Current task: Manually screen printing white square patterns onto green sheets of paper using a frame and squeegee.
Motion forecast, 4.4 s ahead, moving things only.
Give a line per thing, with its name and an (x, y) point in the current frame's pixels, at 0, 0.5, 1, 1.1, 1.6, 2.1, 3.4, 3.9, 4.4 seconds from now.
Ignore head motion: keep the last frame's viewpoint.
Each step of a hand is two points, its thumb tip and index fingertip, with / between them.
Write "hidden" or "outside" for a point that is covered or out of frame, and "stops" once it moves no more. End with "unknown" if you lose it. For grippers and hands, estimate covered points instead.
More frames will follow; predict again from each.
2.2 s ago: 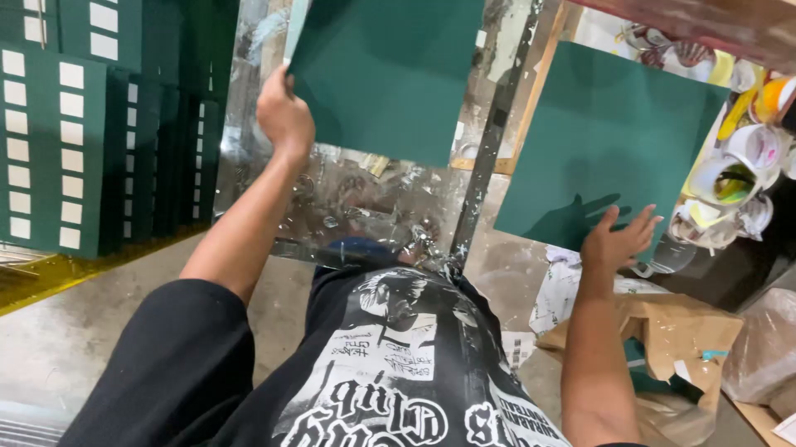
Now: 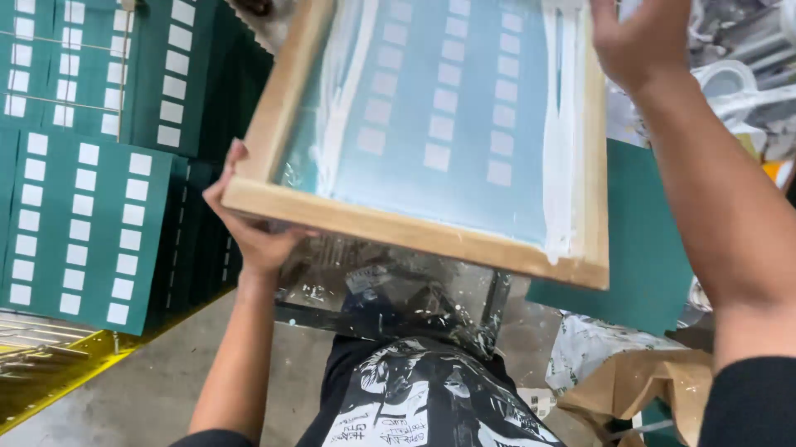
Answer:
wooden screen printing frame: (442, 106) (462, 96) (461, 86) (459, 96) (468, 127) (482, 148) (482, 79) (519, 37) hidden
ink-covered squeegee: hidden outside (523, 2) (523, 11) (470, 205) (465, 217) outside hidden hidden
left hand: (323, 235)/(235, 176) (346, 248)/(301, 217) (339, 245)/(301, 215) (341, 245)/(297, 214) (360, 246)/(298, 214) (367, 239)/(305, 214) (355, 241)/(306, 211) (356, 139)/(228, 39) (568, 253)/(536, 224)

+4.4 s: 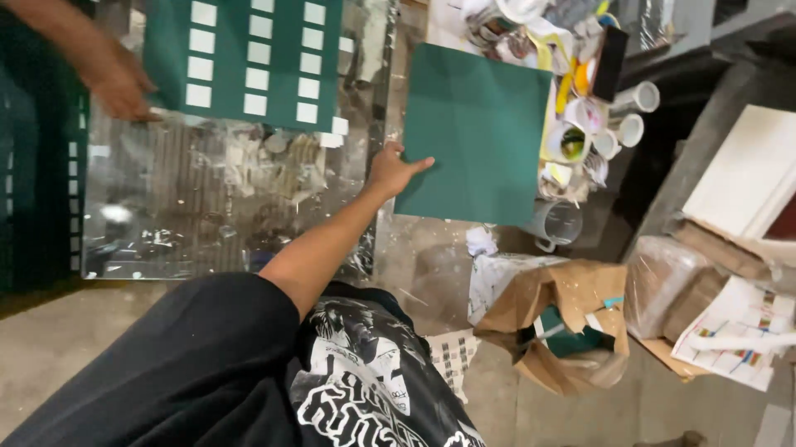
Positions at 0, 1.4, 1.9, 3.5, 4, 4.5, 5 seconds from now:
wooden screen printing frame: hidden (265, 21) (265, 21) outside outside outside outside
green paper sheet: (475, 133) (211, 66) (227, 77) hidden hidden hidden hidden
left hand: (428, 160)/(400, 143) (219, 56)/(168, 29) (340, 102)/(344, 66) (158, 65)/(46, 8) (200, 97)/(137, 67) (192, 106)/(139, 78) (213, 117)/(148, 89)
right hand: (461, 418)/(474, 424) (415, 323)/(426, 325) (403, 374)/(409, 382) unknown

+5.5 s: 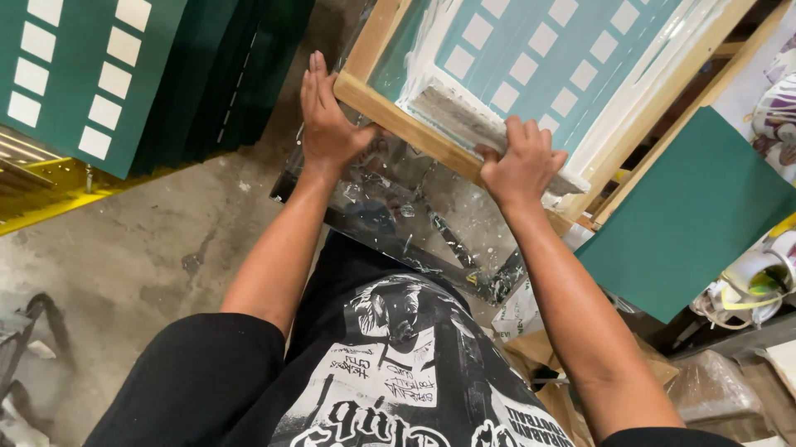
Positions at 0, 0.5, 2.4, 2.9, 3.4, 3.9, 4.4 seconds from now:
wooden screen printing frame: (541, 50) outside hidden hidden hidden outside outside
ink-covered squeegee: (498, 130) outside hidden hidden hidden hidden hidden
green paper sheet: (684, 211) (684, 211) (684, 211) (585, 189) (586, 202) outside outside
left hand: (392, 129)/(330, 72) (377, 111)/(339, 60) (530, 137)/(506, 127) (521, 174)/(511, 164) (497, 162)/(498, 152) outside (467, 69)/(486, 15)
right hand: (483, 148)/(507, 126) outside unknown

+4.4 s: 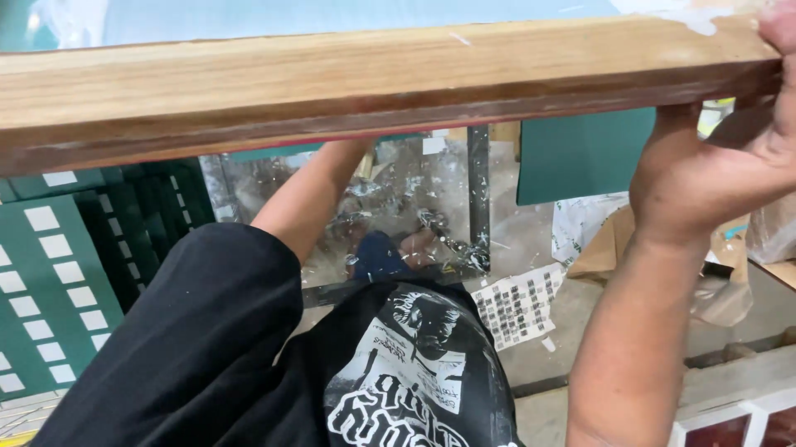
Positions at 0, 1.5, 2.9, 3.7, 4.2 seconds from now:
wooden screen printing frame: (386, 68) outside outside outside outside
ink-covered squeegee: hidden hidden outside (412, 71) outside
left hand: (408, 115)/(394, 68) (281, 169)/(172, 120) (298, 143)/(236, 123) (316, 150)/(249, 142) (311, 166)/(254, 151)
right hand: (689, 71)/(763, 30) (527, 181)/(518, 144) outside (398, 94)/(403, 58) outside

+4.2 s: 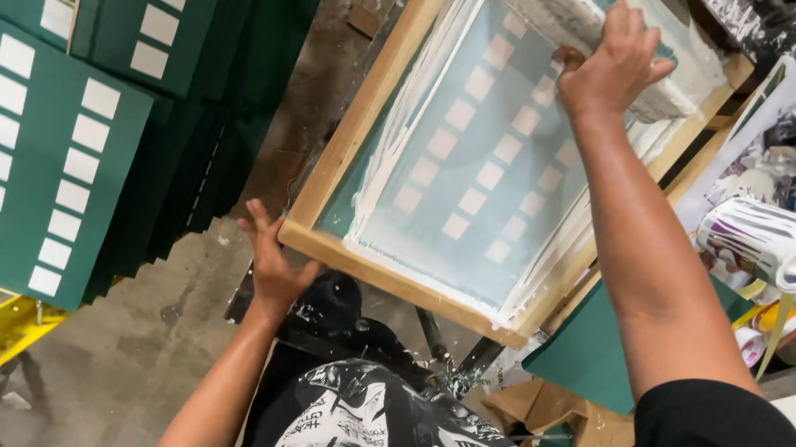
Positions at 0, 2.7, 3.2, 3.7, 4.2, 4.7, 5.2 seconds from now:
wooden screen printing frame: (516, 137) hidden hidden outside (407, 225) (472, 157) (487, 141)
ink-covered squeegee: (609, 50) hidden hidden hidden hidden (593, 38) (641, 41)
green paper sheet: (597, 348) (341, 225) (343, 199) hidden hidden hidden hidden
left hand: (320, 253)/(279, 218) (419, 263)/(417, 196) (433, 262)/(459, 213) unknown

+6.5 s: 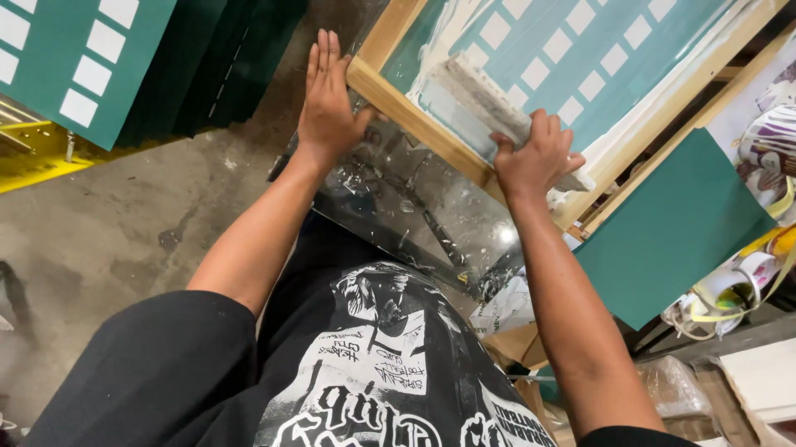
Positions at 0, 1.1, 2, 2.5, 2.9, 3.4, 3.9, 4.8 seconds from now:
wooden screen printing frame: (560, 50) outside (785, 166) (782, 153) (780, 142) (777, 131) (711, 129) (619, 96)
ink-covered squeegee: (512, 120) outside hidden hidden hidden hidden hidden hidden
green paper sheet: (672, 226) (672, 226) (672, 226) (570, 199) (571, 203) (544, 215) (500, 146) (428, 46)
left hand: (376, 105)/(343, 56) (382, 91)/(357, 38) (422, 9)/outside (502, 185)/(492, 178) (492, 178)/(500, 169) (438, 150)/(445, 144) (400, 100)/(400, 89) (484, 148)/(532, 79)
right hand: (496, 138)/(527, 125) outside (763, 262)/outside unknown

